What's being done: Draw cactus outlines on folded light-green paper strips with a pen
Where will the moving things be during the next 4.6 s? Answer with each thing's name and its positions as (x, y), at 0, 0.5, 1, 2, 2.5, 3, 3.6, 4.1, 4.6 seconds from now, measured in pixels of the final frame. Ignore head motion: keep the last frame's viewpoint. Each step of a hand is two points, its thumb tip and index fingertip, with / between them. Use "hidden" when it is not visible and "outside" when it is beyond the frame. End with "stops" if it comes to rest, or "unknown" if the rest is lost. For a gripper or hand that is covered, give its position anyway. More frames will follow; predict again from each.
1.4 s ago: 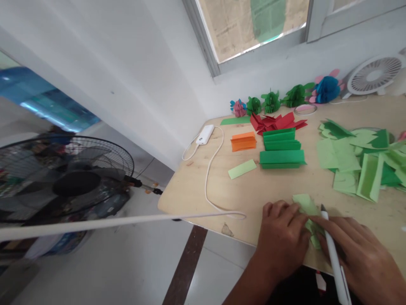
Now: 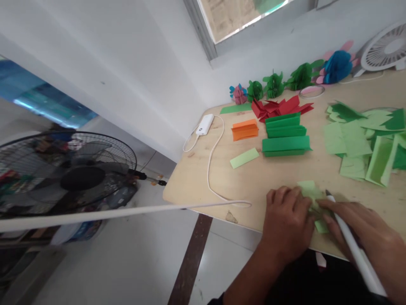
white pen: (354, 246) (351, 235) (357, 252) (354, 249) (353, 247) (352, 246) (353, 250) (355, 253) (362, 251)
left hand: (314, 214)/(310, 204) (314, 214)/(311, 203) (314, 211)/(309, 202) (313, 211)/(310, 202) (312, 210)/(310, 200) (320, 225)/(311, 201) stops
right hand: (329, 224)/(321, 206) (323, 217)/(313, 193) (332, 228)/(321, 205) (330, 226)/(320, 206) (332, 227)/(317, 205) (331, 226)/(319, 205) (331, 231)/(319, 202) (331, 231)/(321, 202) (333, 230)/(319, 205)

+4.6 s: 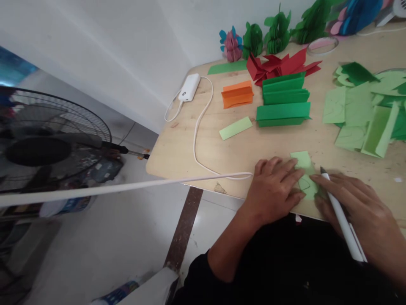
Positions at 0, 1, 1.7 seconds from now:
right hand: (318, 199)/(310, 177) (321, 199)/(318, 175) (321, 199)/(319, 176)

